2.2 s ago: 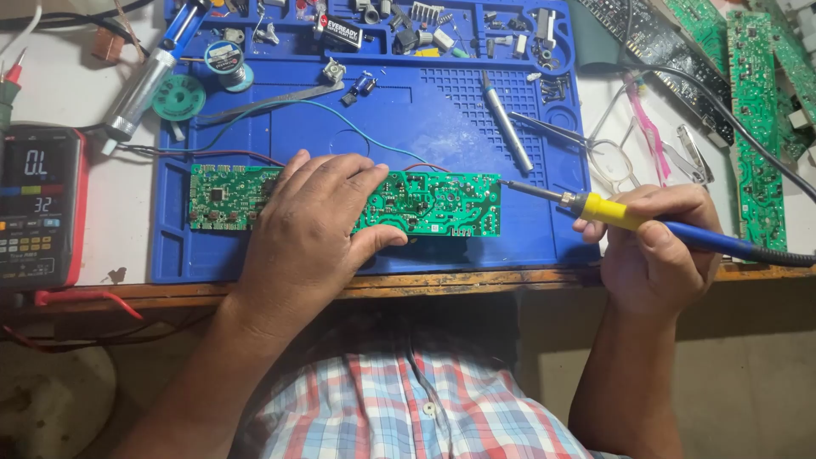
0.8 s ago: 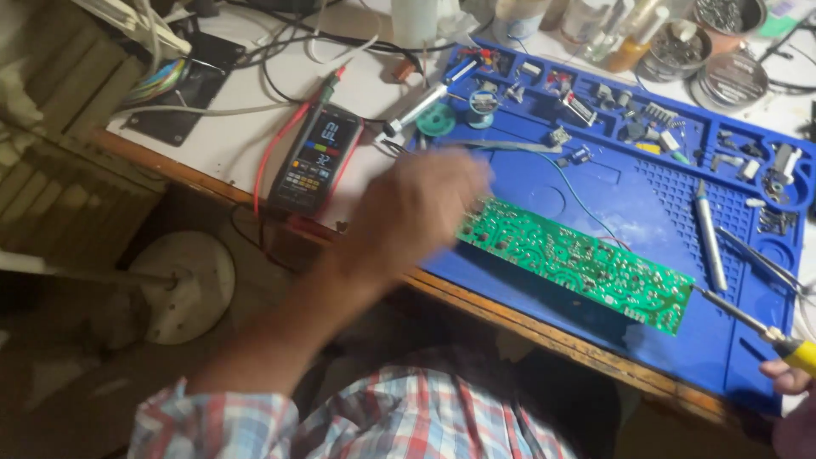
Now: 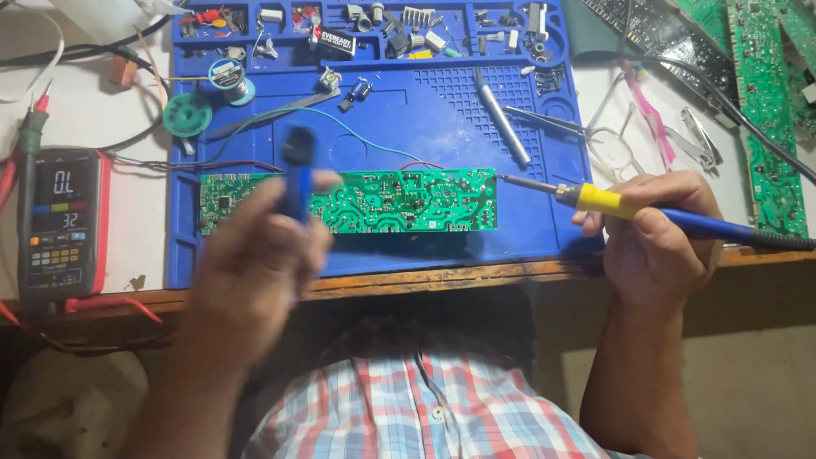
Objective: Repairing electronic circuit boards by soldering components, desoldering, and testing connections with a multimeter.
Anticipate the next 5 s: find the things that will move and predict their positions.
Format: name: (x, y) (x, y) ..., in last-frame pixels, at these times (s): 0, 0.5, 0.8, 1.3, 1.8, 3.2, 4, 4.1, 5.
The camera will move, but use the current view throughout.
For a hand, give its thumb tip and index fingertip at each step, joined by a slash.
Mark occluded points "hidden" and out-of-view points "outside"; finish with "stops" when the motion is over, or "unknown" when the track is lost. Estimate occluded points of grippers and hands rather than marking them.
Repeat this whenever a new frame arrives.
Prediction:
yellow and blue soldering iron: (612, 204) (613, 207) (625, 193) (613, 203) (608, 205) (610, 205) (614, 204) (605, 204) (615, 198)
blue and silver desoldering pump: (296, 204) (379, 271) (368, 224) (396, 224) (417, 113) (437, 127) (399, 104) (381, 93) (347, 183)
left hand: (283, 224)/(331, 181) (360, 204)/(411, 289) (369, 201)/(396, 160) (420, 267)/(429, 215) (421, 138)/(423, 67) (444, 147)/(463, 120) (403, 114)/(423, 82) (389, 100)/(413, 73) (358, 201)/(385, 152)
right hand: (645, 220)/(629, 200) (645, 223)/(631, 202) (656, 206)/(638, 185) (644, 222)/(632, 200) (640, 221)/(625, 201) (641, 220)/(628, 201) (648, 218)/(635, 201) (639, 219)/(626, 199) (648, 207)/(635, 190)

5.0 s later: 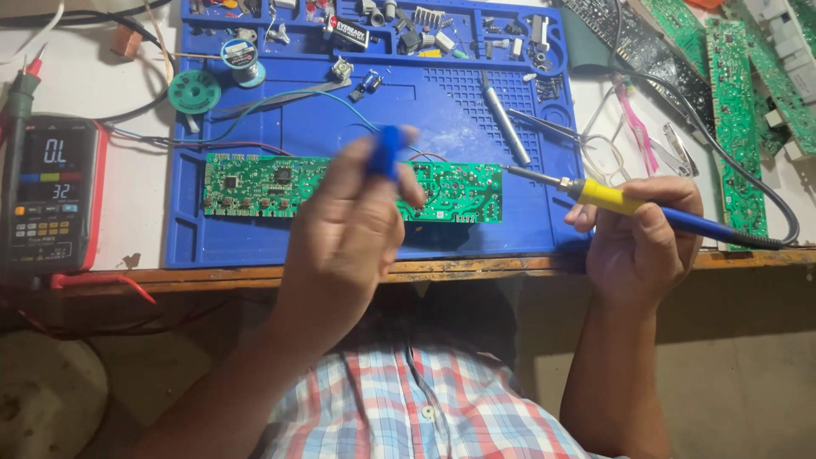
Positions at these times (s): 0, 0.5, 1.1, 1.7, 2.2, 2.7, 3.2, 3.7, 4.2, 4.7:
long green circuit board with wires: (353, 189) (353, 177) (366, 159) (356, 194) stops
yellow and blue soldering iron: (613, 200) (633, 194) (635, 191) (593, 211) (589, 209) (602, 209) (592, 210) (589, 209) (579, 219) (575, 215)
blue and silver desoldering pump: (383, 166) (385, 177) (389, 128) (382, 198) (380, 198) (380, 198) (380, 201) (379, 199) (384, 195) (423, 161)
left hand: (389, 184)/(415, 140) (410, 205)/(392, 184) (421, 167)/(399, 153) (408, 230)/(401, 197) (406, 226)/(396, 198) (408, 230)/(395, 197) (406, 227)/(395, 201) (407, 226)/(394, 200) (407, 225)/(392, 197) (461, 179)/(428, 165)
right hand: (645, 209)/(632, 194) (664, 205)/(652, 187) (666, 201)/(652, 184) (619, 219)/(608, 204) (615, 227)/(600, 204) (630, 224)/(615, 205) (616, 226)/(605, 206) (602, 230)/(611, 208) (586, 234)/(594, 215) (579, 228)/(588, 214)

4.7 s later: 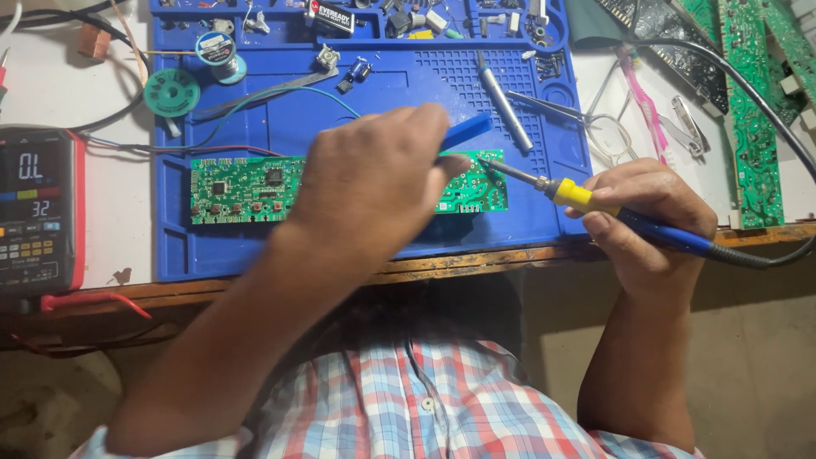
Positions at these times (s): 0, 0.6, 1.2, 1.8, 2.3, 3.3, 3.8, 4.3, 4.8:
blue and silver desoldering pump: (421, 150) (440, 158) (442, 159) (440, 159) (438, 119) (456, 109) (450, 49) (471, 63) (478, 69)
left hand: (462, 168)/(426, 154) (444, 154)/(445, 166) (448, 155)/(444, 167) (446, 156)/(443, 168) (487, 131)/(443, 117) (469, 110)/(498, 86) (463, 9)/outside (485, 65)/(501, 30) (494, 70)/(506, 21)
right hand: (589, 214)/(599, 199) (584, 221)/(599, 212) (577, 222)/(593, 216) (579, 223)/(594, 218) (582, 214)/(596, 200) (585, 221)/(600, 207) stops

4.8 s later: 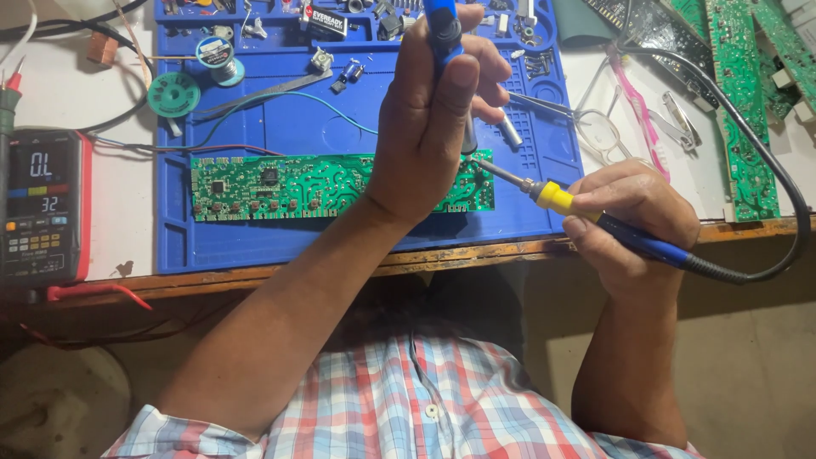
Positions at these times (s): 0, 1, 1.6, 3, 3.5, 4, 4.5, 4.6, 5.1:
yellow and blue soldering iron: (567, 204) (585, 197) (587, 205) (578, 201) (584, 190) (583, 187) (565, 204) (575, 197) (574, 226)
blue and silver desoldering pump: (451, 66) (393, 142) (392, 165) (391, 159) stops
left hand: (464, 65)/(478, 21) (418, 186)/(393, 148) (417, 198)/(375, 180) stops
right hand: (568, 218)/(581, 204) (603, 190)/(596, 185) (611, 198)/(598, 196) (596, 194)/(590, 196) (598, 179)/(589, 188) (596, 178)/(590, 184) (582, 193)/(580, 203) (590, 185)/(585, 198) (586, 234)/(588, 227)

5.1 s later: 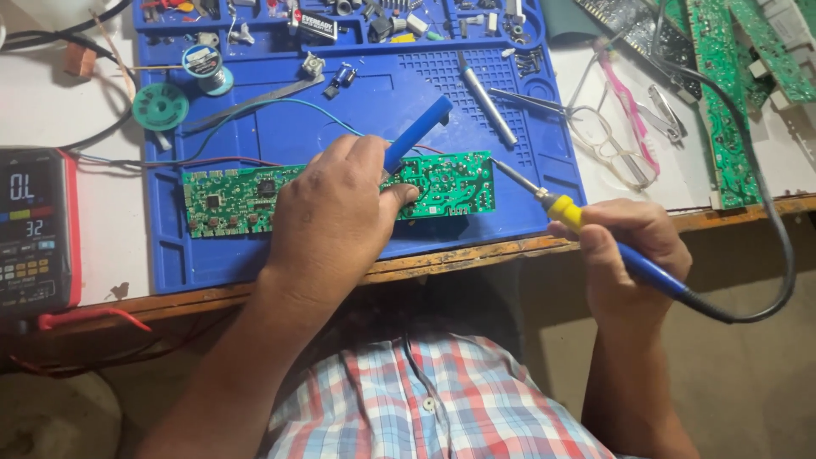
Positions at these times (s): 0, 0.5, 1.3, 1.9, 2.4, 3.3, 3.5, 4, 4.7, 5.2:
yellow and blue soldering iron: (576, 221) (540, 233) (505, 246) (560, 234) (577, 221) (583, 214) (586, 213) (587, 213) (601, 217) (584, 212)
blue and silver desoldering pump: (388, 159) (395, 157) (403, 165) (407, 164) (400, 165) stops
right hand: (589, 229)/(590, 221) (534, 250)/(543, 238) (497, 261)/(510, 256) (565, 244)/(581, 230) (599, 218)/(593, 219) (611, 205)/(598, 210) (615, 206)/(603, 209) (618, 203)/(604, 207) (630, 211)/(615, 215) (612, 201)/(597, 211)

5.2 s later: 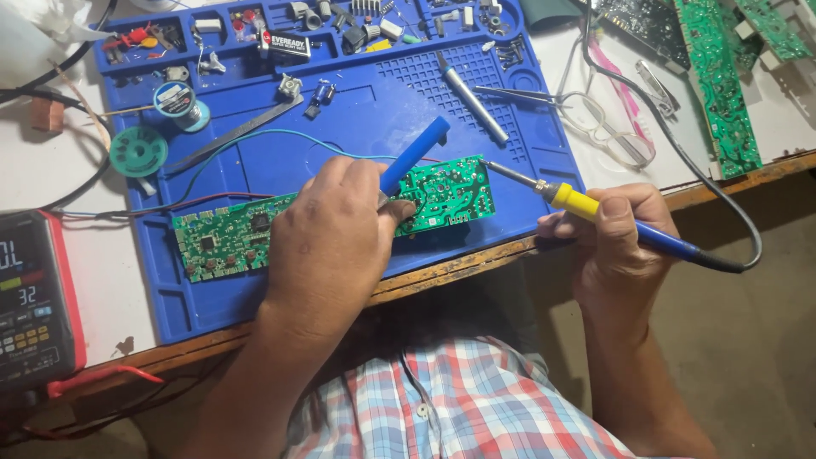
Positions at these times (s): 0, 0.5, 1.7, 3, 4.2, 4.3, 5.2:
long green circuit board with wires: (335, 217) (328, 205) (339, 246) (330, 225) stops
yellow and blue soldering iron: (584, 207) (639, 235) (575, 294) (549, 216) (531, 233) (531, 232) (534, 216)
blue and silver desoldering pump: (386, 181) (392, 213) (392, 232) (376, 186) stops
left hand: (408, 209)/(380, 192) (364, 193)/(378, 215) (393, 253)/(374, 239) (388, 208)/(361, 197) (383, 204)/(352, 207) stops
right hand: (612, 195)/(597, 203) (670, 238)/(648, 222) (592, 298)/(584, 279) (566, 217)/(544, 197) (533, 250)/(531, 226) (534, 250)/(533, 226) (542, 233)/(531, 210)

